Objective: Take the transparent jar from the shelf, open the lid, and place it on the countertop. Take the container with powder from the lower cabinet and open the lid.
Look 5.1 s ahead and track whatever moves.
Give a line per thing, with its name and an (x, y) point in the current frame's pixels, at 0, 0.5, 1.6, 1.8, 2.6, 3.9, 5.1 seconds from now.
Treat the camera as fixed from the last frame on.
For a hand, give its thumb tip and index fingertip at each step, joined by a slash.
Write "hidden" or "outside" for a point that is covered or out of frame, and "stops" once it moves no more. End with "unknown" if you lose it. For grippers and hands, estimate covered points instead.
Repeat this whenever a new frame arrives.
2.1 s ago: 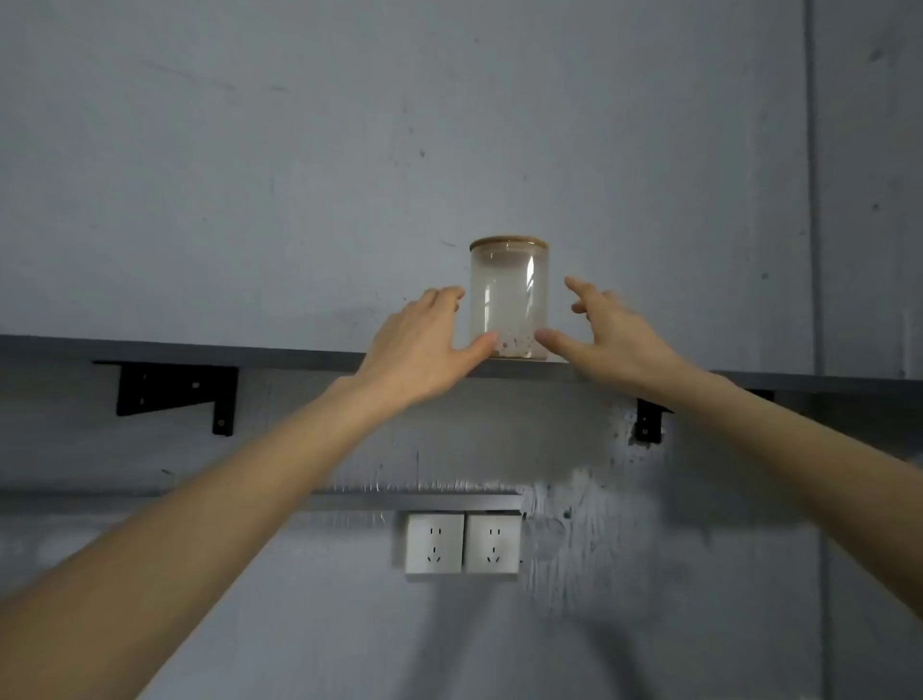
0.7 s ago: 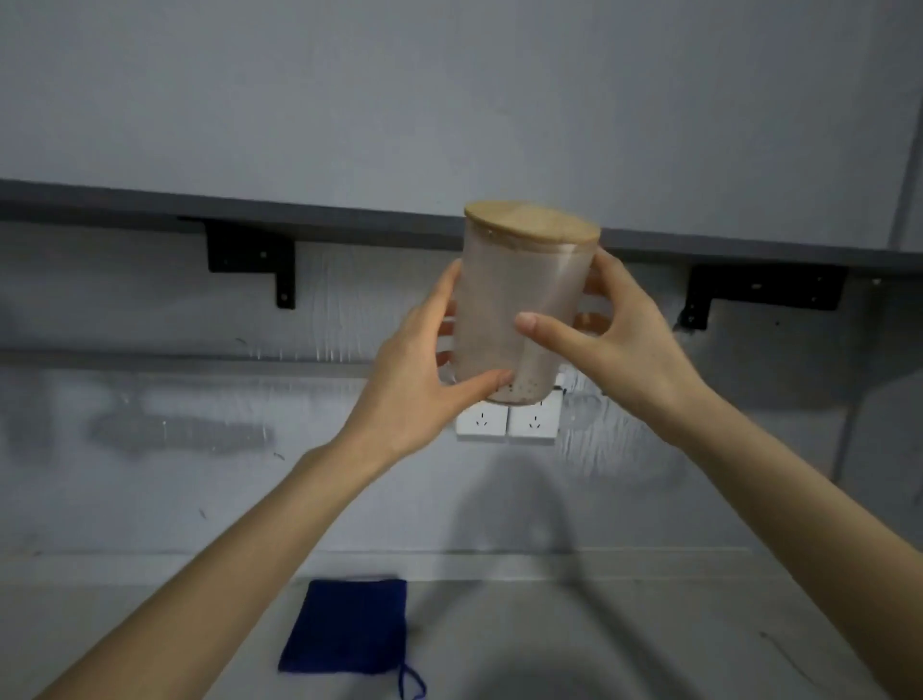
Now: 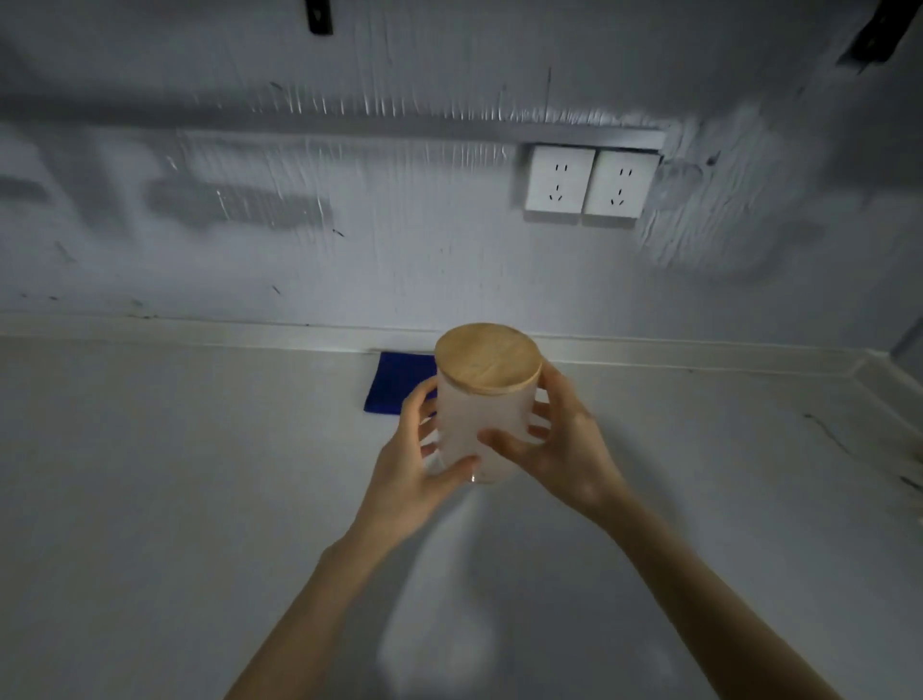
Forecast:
transparent jar: (485, 421) (480, 493) (472, 500) (472, 503) (473, 504) (476, 487) (482, 472)
round wooden lid: (487, 357) (482, 446) (474, 451) (471, 451) (475, 460) (586, 521) (587, 529)
left hand: (487, 467)/(444, 383) (478, 510)/(446, 446) (505, 499)/(461, 438) (500, 504)/(465, 438) (509, 501)/(471, 435) (493, 517)/(465, 439) outside
right hand: (476, 439)/(519, 350) (472, 504)/(505, 430) (453, 482)/(480, 404) (453, 482)/(465, 416) (489, 492)/(434, 436) (572, 555)/(607, 500) outside

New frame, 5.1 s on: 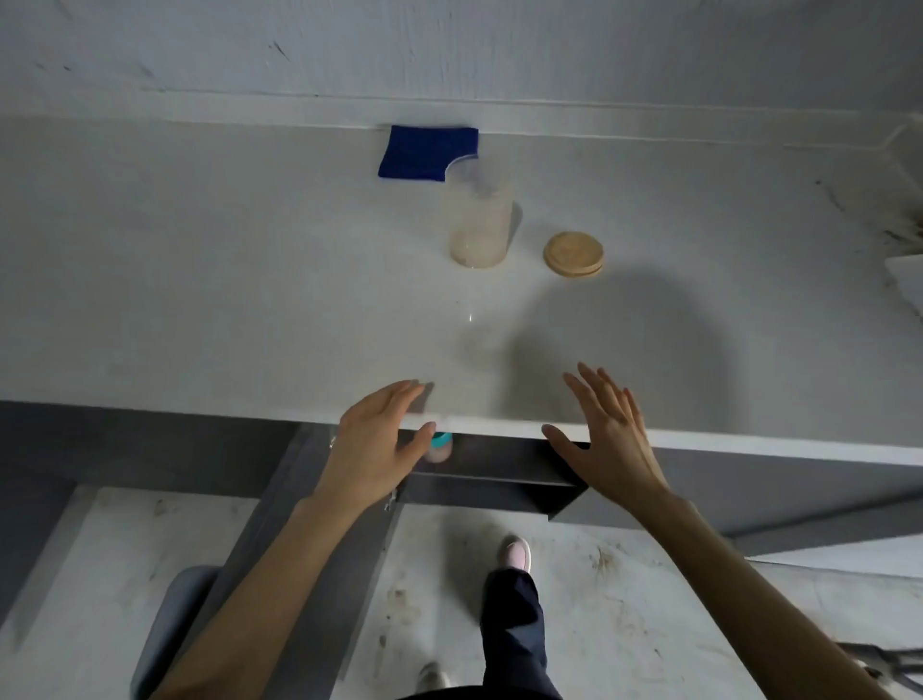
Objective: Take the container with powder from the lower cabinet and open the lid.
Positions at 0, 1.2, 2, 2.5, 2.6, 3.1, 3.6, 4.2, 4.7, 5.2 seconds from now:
frosted powder container: (438, 452) (438, 452) (428, 451) (430, 491) (430, 506) (403, 545) (396, 441) (490, 273) stops
teal lid with red button: (440, 439) (440, 439) (431, 421) (438, 462) (442, 478) (422, 511) (425, 376) (509, 210) (503, 216) (495, 215)
left hand: (435, 423)/(422, 388) (422, 510)/(399, 476) (433, 459)/(417, 421) (442, 498)/(425, 460) (446, 514)/(427, 471) (432, 563)/(404, 498) (429, 454)/(383, 368) (530, 267)/(485, 217) (518, 276)/(481, 222) (520, 281)/(494, 228)
right hand: (544, 421)/(565, 366) (451, 499)/(464, 457) (426, 443)/(441, 397) (430, 489)/(449, 437) (430, 508)/(451, 450) (414, 560)/(443, 466) (405, 452)/(447, 321) (504, 260)/(521, 160) (493, 259)/(507, 174) (464, 254)/(497, 173)

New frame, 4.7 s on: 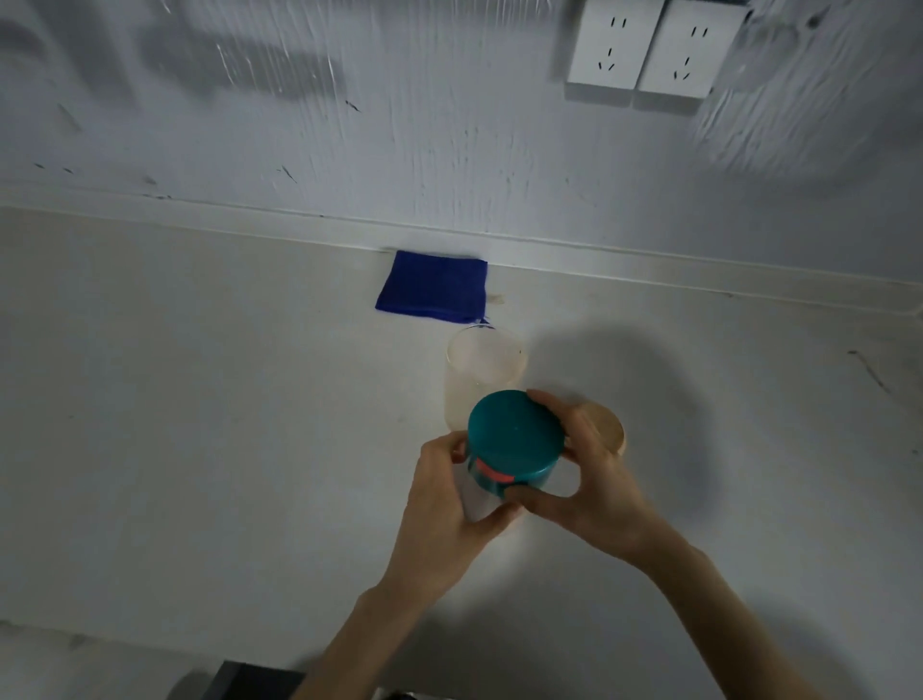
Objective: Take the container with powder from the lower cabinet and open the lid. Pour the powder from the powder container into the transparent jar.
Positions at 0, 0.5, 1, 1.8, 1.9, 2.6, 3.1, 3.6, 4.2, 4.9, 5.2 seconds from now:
frosted powder container: (489, 497) (481, 491) (449, 507) (449, 491) (451, 500) (448, 475) (447, 489) (466, 461) stops
teal lid with red button: (515, 439) (494, 433) (453, 459) (451, 421) (450, 431) (452, 400) (456, 413) (534, 343) (573, 468) (540, 462) (540, 462)
left hand: (529, 504)/(486, 439) (530, 500)/(501, 432) (485, 526)/(485, 436) (484, 499)/(467, 423) (476, 505)/(466, 431) (494, 526)/(484, 437) (472, 514)/(478, 438) (469, 514)/(486, 426) (475, 508)/(481, 422) (475, 506)/(480, 427) (468, 513)/(471, 438)
right hand: (499, 496)/(523, 388) (462, 479)/(509, 380) (454, 510)/(449, 406) (445, 491)/(473, 363) (454, 501)/(466, 368) (441, 480)/(483, 366) (472, 495)/(465, 388) (558, 404)/(590, 326) (560, 517)/(560, 435) (516, 509)/(518, 425) (469, 519)/(492, 424)

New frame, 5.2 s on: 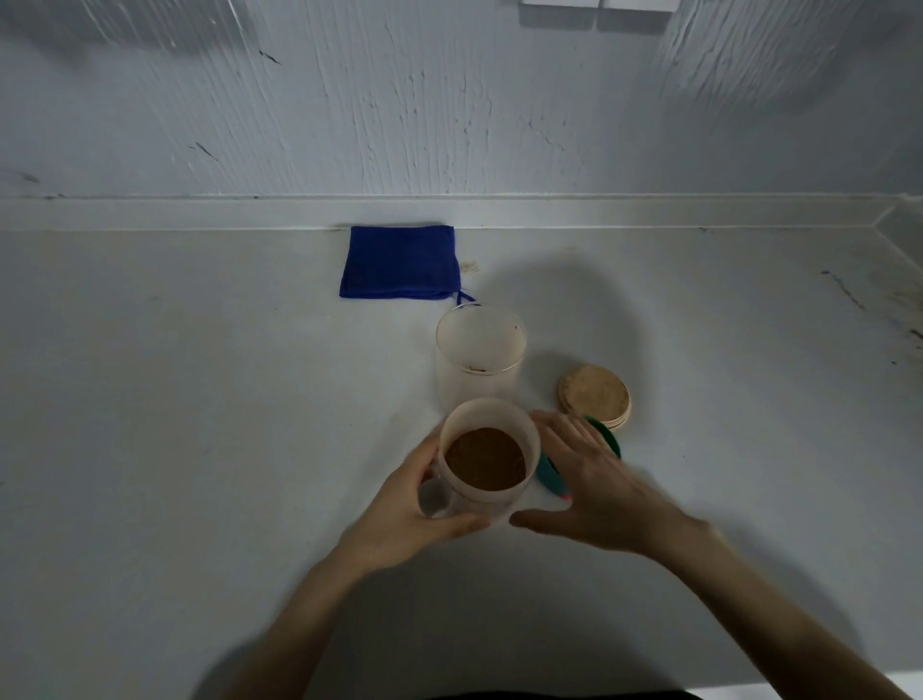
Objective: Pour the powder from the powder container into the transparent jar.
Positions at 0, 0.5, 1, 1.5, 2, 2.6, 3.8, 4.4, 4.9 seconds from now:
frosted powder container: (485, 460) (491, 452) (596, 317) (558, 303) (548, 301) (556, 302) (549, 305) stops
left hand: (495, 518)/(480, 431) (490, 509)/(480, 430) (484, 385)/(433, 310) (506, 376)/(461, 302) stops
right hand: (496, 521)/(499, 412) (469, 525)/(492, 415) (579, 397)/(603, 270) (574, 367)/(560, 260) (580, 349)/(539, 256) (593, 339)/(543, 253) (587, 330)/(537, 254) (583, 323)/(531, 253) (580, 316)/(526, 254)

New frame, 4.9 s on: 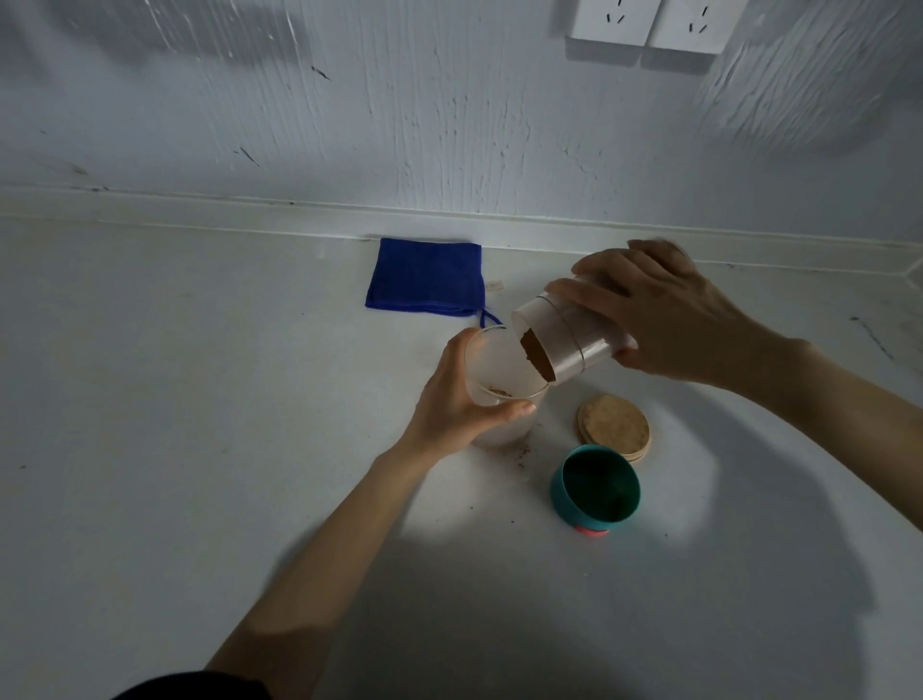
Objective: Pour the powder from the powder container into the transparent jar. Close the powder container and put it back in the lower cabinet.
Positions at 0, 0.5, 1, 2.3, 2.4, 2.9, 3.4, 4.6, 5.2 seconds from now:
frosted powder container: (571, 332) (567, 330) (566, 330) (576, 320) (587, 322) (601, 376) (489, 492) stops
left hand: (529, 402)/(488, 323) (530, 400)/(489, 322) (532, 402)/(489, 324) (530, 399)/(495, 324) (527, 400)/(499, 325) (530, 403)/(484, 313) (510, 539)/(487, 451) (509, 550)/(479, 453) (502, 540)/(471, 447)
right hand: (609, 348)/(560, 282) (604, 345)/(557, 280) (607, 346)/(556, 281) (602, 371)/(584, 270) (598, 381)/(602, 272) (558, 427)/(619, 328) (455, 549)/(507, 442) (553, 530)/(613, 466) (571, 540)/(578, 400)

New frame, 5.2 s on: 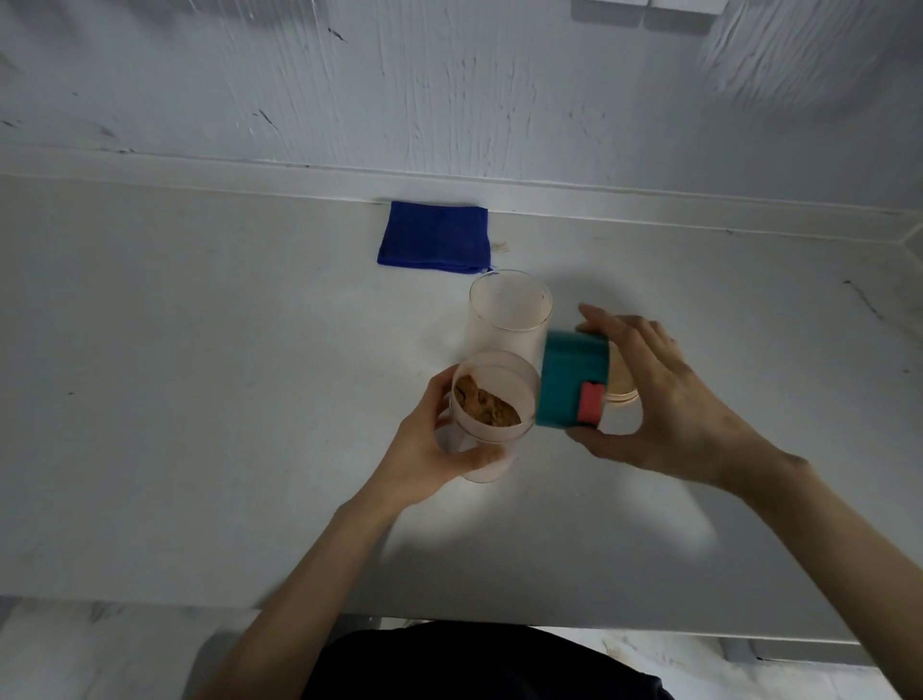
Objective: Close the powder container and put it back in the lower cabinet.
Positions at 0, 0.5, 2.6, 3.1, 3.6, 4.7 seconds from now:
frosted powder container: (492, 413) (481, 442) hidden (495, 454) (494, 441) (493, 482)
teal lid with red button: (573, 380) (499, 378) (505, 376) (511, 389) (511, 377) (514, 420)
right hand: (561, 437)/(570, 313) (483, 403)/(455, 325) (470, 397)/(473, 338) (486, 417)/(466, 354) (474, 407)/(488, 326) (489, 494)/(518, 426)

